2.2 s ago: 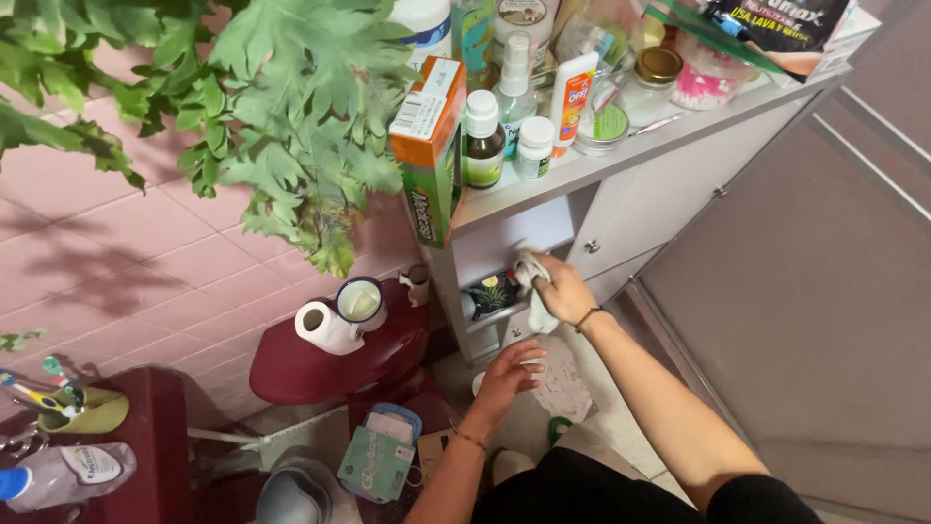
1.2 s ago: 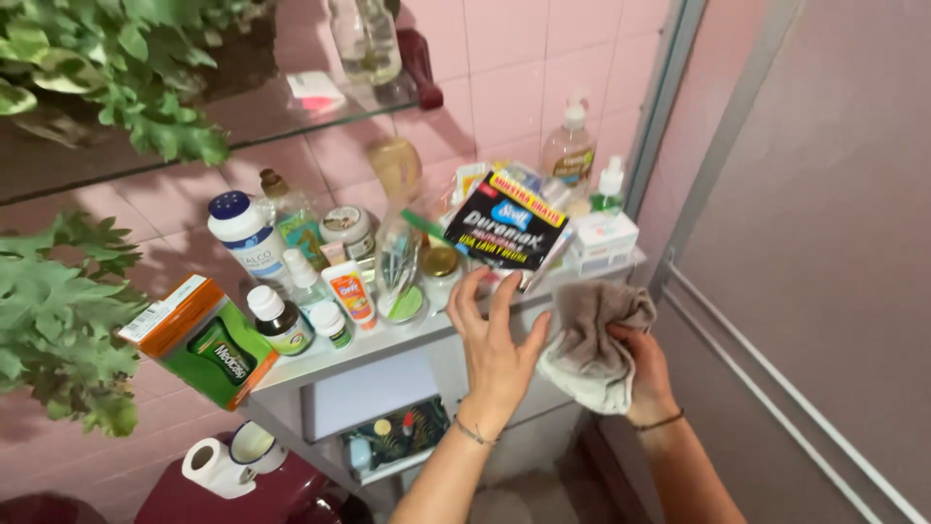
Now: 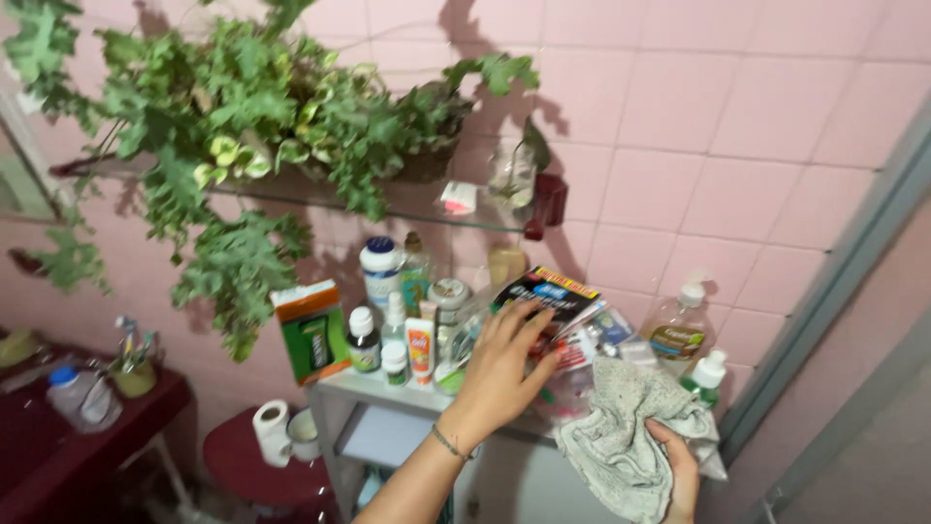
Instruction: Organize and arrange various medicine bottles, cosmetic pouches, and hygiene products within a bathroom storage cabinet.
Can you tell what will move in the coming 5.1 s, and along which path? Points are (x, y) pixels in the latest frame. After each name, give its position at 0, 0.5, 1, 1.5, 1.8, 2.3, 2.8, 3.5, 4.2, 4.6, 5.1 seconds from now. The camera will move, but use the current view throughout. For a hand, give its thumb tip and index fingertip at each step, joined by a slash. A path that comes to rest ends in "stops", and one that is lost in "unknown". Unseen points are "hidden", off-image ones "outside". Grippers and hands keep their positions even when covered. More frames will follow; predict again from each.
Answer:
grey cleaning cloth: (630, 434) (464, 471) outside outside outside (358, 522) (322, 497) stops
stack of green and white face mask sachets: outside outside outside outside outside outside (179, 473) (214, 488) (216, 496) (189, 475) (260, 513)
light blue zip pouch: (314, 517) (314, 517) (314, 517) (314, 517) (314, 517) (314, 517) (314, 517) (314, 517) (314, 517) (314, 517) outside
black Scott Duramax packet: (547, 300) (583, 253) hidden hidden hidden hidden hidden hidden hidden hidden hidden
left hand: (556, 356)/(548, 311) (378, 496)/(388, 471) outside outside outside outside outside/(220, 523) (260, 517)/(255, 516) outside/(265, 520) (244, 520)/(246, 522) outside
right hand: (651, 425)/(630, 401) (483, 447)/(466, 436) outside outside outside (388, 516)/(389, 518) outside outside outside outside outside

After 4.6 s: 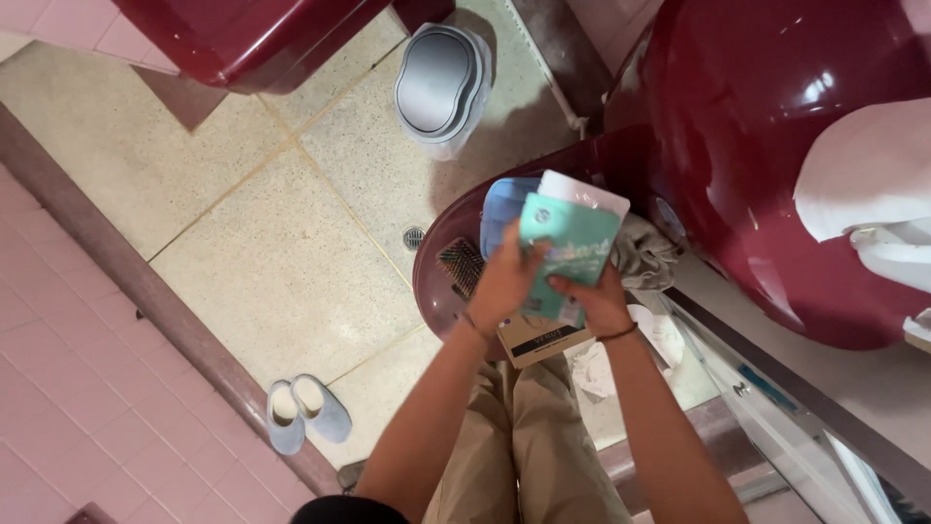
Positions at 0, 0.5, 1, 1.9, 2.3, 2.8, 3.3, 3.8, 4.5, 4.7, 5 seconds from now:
stack of green and white face mask sachets: (567, 250) (615, 317) (620, 339) outside outside outside outside outside outside outside outside
light blue zip pouch: (505, 211) (541, 224) (533, 215) outside outside outside outside outside outside outside outside
left hand: (548, 245)/(535, 223) (517, 203)/(479, 175) (467, 223)/(464, 202) outside outside outside outside outside outside outside outside
right hand: (555, 280)/(567, 250) (600, 340)/(610, 315) (606, 372)/(620, 338) outside outside outside outside outside outside outside outside

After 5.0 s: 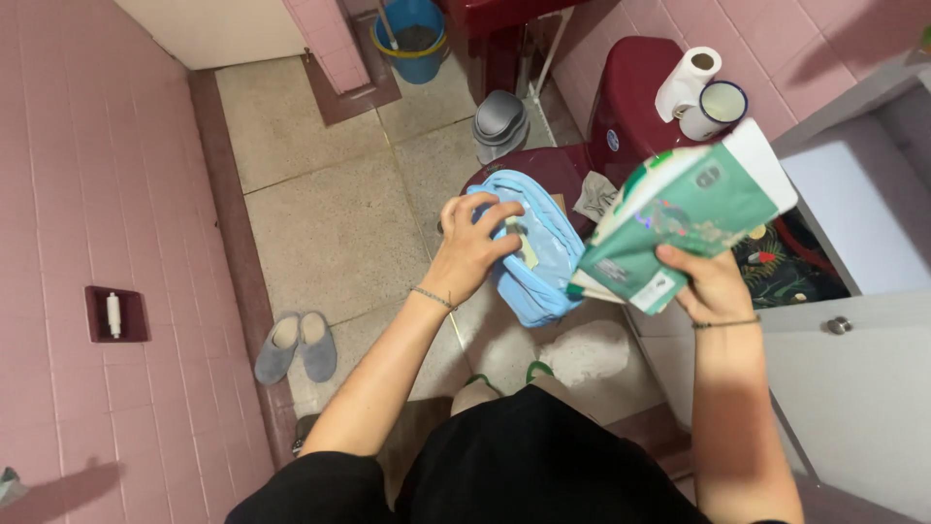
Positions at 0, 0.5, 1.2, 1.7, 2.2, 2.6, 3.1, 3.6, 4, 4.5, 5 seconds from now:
stack of green and white face mask sachets: (681, 221) (639, 216) (667, 191) (686, 184) (556, 217) (567, 216) (592, 273) (620, 289) (619, 293) (625, 267) (608, 278)
light blue zip pouch: (531, 247) (535, 243) (537, 233) (565, 251) (548, 243) (548, 240) (559, 252) (568, 262) (568, 272) (568, 269) (586, 280)
pale green soap box: (524, 247) (541, 217) (555, 243) (562, 257) (545, 255) hidden hidden hidden hidden hidden hidden
left hand: (506, 253)/(511, 254) (496, 251)/(501, 248) (493, 239)/(455, 205) (507, 224)/(566, 216) (507, 213)/(547, 201) (511, 218)/(547, 217) (521, 221)/(548, 216) (517, 221)/(550, 215) (518, 226)/(552, 224) (513, 228)/(547, 225) (548, 226)/(580, 235)
right hand: (662, 252)/(668, 208) (611, 245)/(627, 216) (634, 229)/(660, 172) (651, 229)/(673, 203) (584, 262)/(586, 201) (558, 248)/(572, 186) (559, 255)/(545, 186) (591, 224)/(584, 205) (579, 234)/(567, 227) (619, 210)/(646, 189) (625, 228)/(620, 237)

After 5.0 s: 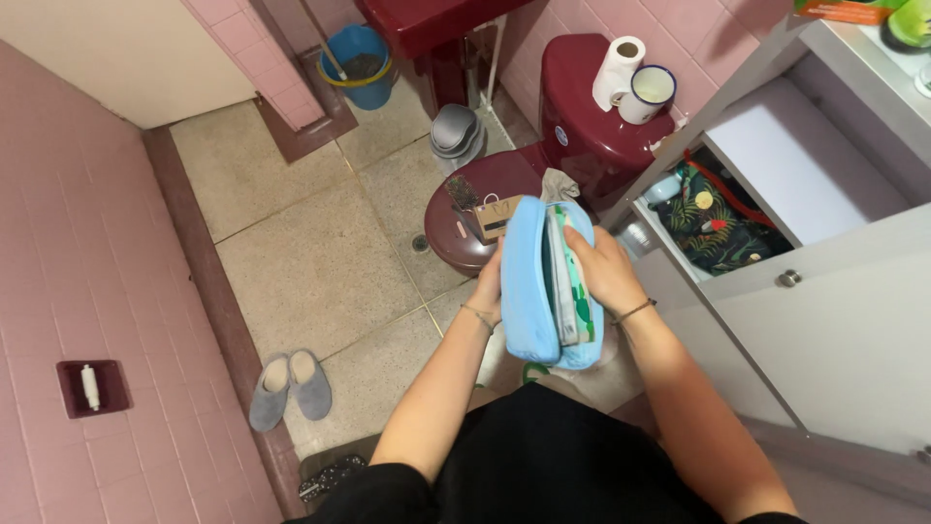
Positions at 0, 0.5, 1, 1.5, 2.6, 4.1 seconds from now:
stack of green and white face mask sachets: (567, 277) (656, 251) (733, 213) (707, 236) (742, 178) hidden
light blue zip pouch: (547, 282) (718, 243) (905, 126) (835, 139) (863, 123) (913, 68)
pale green soap box: hidden hidden hidden hidden (754, 157) (743, 183)
left hand: (502, 237)/(535, 238) (639, 244)/(636, 210) (741, 163)/(788, 156) (731, 192)/(772, 158) (739, 86)/(772, 109) (722, 175)/(746, 169)
right hand: (569, 229)/(569, 236) (721, 232)/(708, 216) (726, 214)/(725, 190) (711, 224)/(700, 212) (729, 189)/(741, 166) (765, 225)/(759, 197)

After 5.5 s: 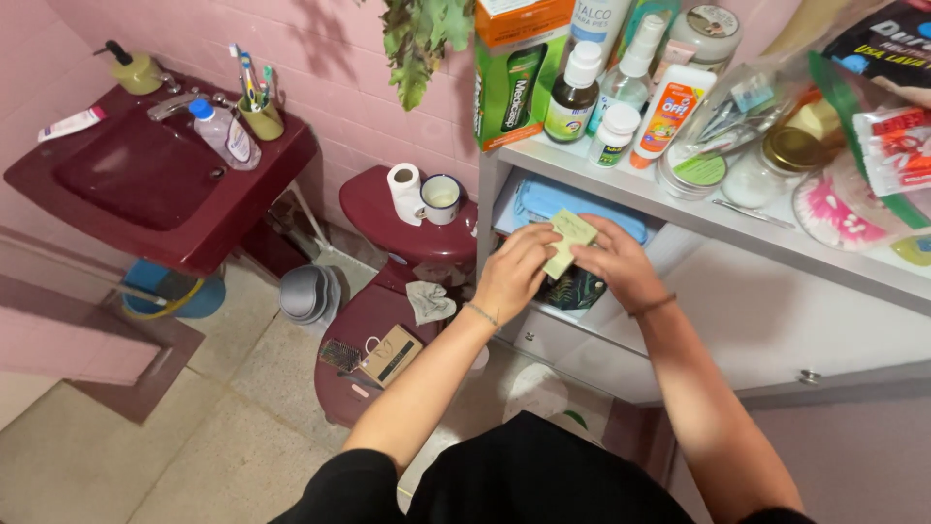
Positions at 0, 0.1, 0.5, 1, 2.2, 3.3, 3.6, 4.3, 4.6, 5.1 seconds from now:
stack of green and white face mask sachets: hidden hidden (527, 245) (527, 245) (527, 245) (527, 245) (556, 235) (543, 247) (529, 262) (524, 271)
light blue zip pouch: (577, 208) (577, 208) (577, 208) (577, 208) (577, 208) (577, 208) (588, 169) (557, 192) (539, 192) (537, 213)
pale green soap box: (569, 242) (574, 249) (658, 211) (707, 165) outside hidden hidden hidden hidden hidden
left hand: (546, 264)/(551, 250) (548, 264)/(553, 252) (603, 218)/(626, 186) (637, 188)/(634, 175) outside (525, 227)/(527, 212) (525, 230)/(532, 213) (525, 213)/(541, 191) (493, 226)/(514, 198) (526, 238)/(534, 225)
right hand: (579, 249)/(576, 220) (591, 271)/(595, 231) (656, 249)/(699, 201) (683, 186)/(741, 169) outside (598, 255)/(601, 236) (545, 257)/(550, 219) (546, 260)/(540, 218) (549, 269)/(530, 241) (545, 263)/(530, 248)

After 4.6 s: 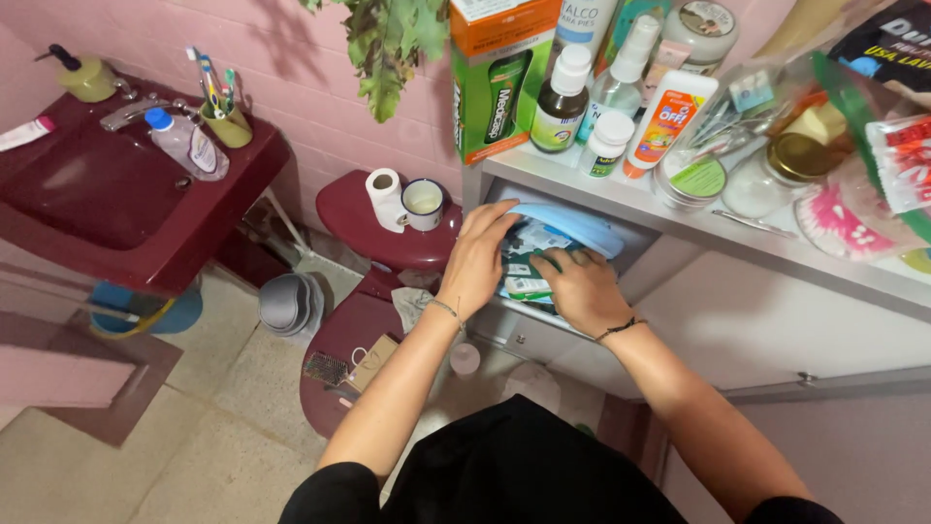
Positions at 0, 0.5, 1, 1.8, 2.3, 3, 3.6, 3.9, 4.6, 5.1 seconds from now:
stack of green and white face mask sachets: (529, 277) (525, 287) (522, 287) (520, 281) (523, 279) (525, 256) (525, 228) (500, 247) (538, 247) (542, 257)
light blue zip pouch: (560, 233) (550, 236) (563, 232) (561, 237) (560, 238) (545, 241) (539, 249) (548, 247) (547, 242) (552, 248)
left hand: (494, 248)/(516, 217) (528, 254)/(535, 239) (571, 260)/(548, 242) (549, 264)/(536, 251) (539, 254)/(536, 247) (504, 269)/(502, 272) (508, 270)/(509, 275) (504, 269)/(509, 273) (567, 291)/(570, 282) (558, 286)/(552, 277)
right hand: (556, 290)/(533, 260) (550, 284)/(533, 267) (548, 290)/(532, 270) (554, 288)/(534, 271) (552, 283)/(541, 269) (548, 281)/(541, 240) (548, 229)/(535, 220) (523, 261)/(516, 250) (612, 264)/(584, 224) (609, 263)/(590, 234)

